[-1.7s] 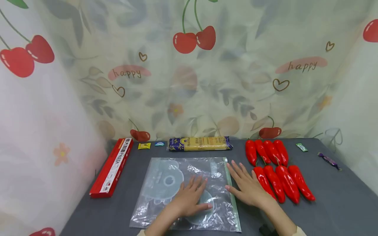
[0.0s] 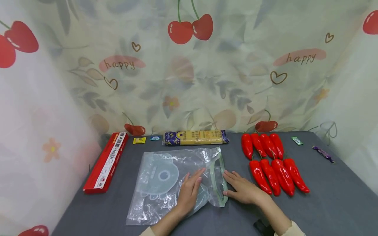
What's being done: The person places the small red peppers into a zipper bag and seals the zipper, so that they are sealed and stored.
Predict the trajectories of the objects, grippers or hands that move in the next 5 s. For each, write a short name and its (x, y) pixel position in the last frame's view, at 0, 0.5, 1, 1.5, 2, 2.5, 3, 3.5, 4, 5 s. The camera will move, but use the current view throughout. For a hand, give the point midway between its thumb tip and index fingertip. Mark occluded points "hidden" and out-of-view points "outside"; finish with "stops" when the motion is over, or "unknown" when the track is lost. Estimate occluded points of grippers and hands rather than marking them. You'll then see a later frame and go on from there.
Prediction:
red pepper: (259, 176) (259, 176) (256, 178) (237, 165) (215, 172) (207, 177) stops
red pepper: (270, 177) (270, 177) (270, 177) (270, 177) (270, 177) (270, 177) (270, 177) (265, 180) (253, 178) (205, 168)
right hand: (223, 179) (250, 152) (246, 160) (246, 151) (227, 161) (219, 166) (256, 152) (256, 159) (254, 159) (222, 162)

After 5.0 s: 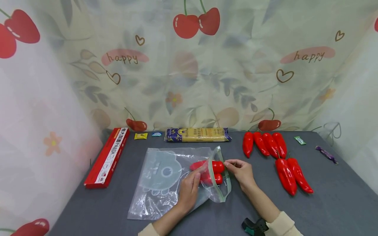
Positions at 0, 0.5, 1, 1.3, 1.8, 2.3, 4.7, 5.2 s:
red pepper: (286, 176) (286, 176) (286, 176) (283, 176) (280, 176) (229, 157) (187, 161) (187, 161)
red pepper: (299, 176) (299, 176) (299, 176) (299, 176) (299, 176) (299, 176) (297, 176) (268, 161)
right hand: (224, 160) (241, 155) (281, 150) (277, 154) (273, 155) (243, 149) (289, 158) (279, 152)

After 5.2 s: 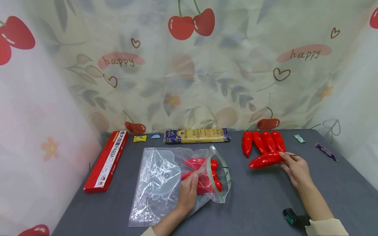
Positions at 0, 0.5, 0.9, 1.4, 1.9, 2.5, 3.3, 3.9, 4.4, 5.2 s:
red pepper: (266, 160) (223, 161) (208, 162) (203, 165) (203, 165) (203, 165) hidden hidden hidden hidden
red pepper: (247, 144) (247, 144) (247, 144) (247, 144) (244, 144) (240, 145) (221, 163) (210, 169) stops
red pepper: (259, 142) (259, 142) (259, 142) (259, 142) (259, 142) (259, 142) (259, 142) (259, 142) (259, 142) (249, 146)
right hand: (278, 151) (234, 155) (220, 156) (234, 144) (244, 129) (241, 134) (233, 151) (229, 152) (256, 130) (246, 138)

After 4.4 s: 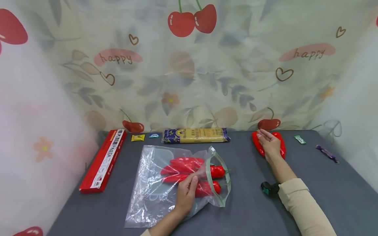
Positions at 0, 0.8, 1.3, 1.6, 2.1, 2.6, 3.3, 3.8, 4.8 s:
red pepper: (258, 144) (249, 147) (235, 154) (224, 158) (207, 166) (206, 166) (206, 166) (206, 166) hidden
red pepper: (269, 145) (269, 145) (269, 145) (269, 145) (269, 145) (269, 145) (262, 145) (249, 152) (221, 168)
right hand: (257, 131) (246, 138) (243, 145) (235, 147) (219, 157) (254, 135) (261, 137) (252, 139) (233, 160)

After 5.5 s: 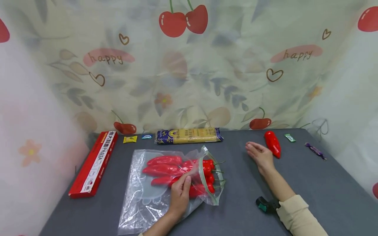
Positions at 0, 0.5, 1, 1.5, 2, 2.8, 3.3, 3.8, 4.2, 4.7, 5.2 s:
clear zipper bag: (169, 187) (171, 186) (170, 186) (170, 186) (170, 186) (170, 187) (170, 188) (171, 188) (183, 181) (188, 175) (196, 158)
red pepper: (273, 144) (271, 144) (267, 147) (240, 152) (230, 157) (205, 164) (194, 162) (194, 162) hidden hidden hidden
left hand: (193, 173) (192, 172) (192, 173) (192, 172) (193, 172) (194, 171) (192, 171) (195, 169) (204, 166) (199, 155) (180, 114)
right hand: (245, 143) (272, 133) (266, 138) (242, 141) (234, 148) (216, 160) (217, 158) (215, 167) (212, 152) (207, 149) (210, 121)

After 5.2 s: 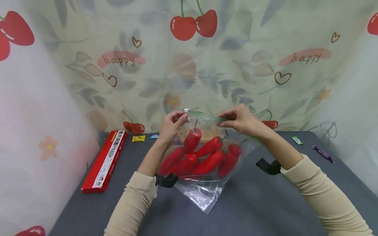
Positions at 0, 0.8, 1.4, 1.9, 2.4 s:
clear zipper bag: (204, 157) (216, 144) (213, 142) (214, 144) (221, 121)
left hand: (189, 115) (183, 111) (172, 108) (169, 115) unknown
right hand: (218, 122) (189, 108) (255, 100) (218, 104) (234, 71)

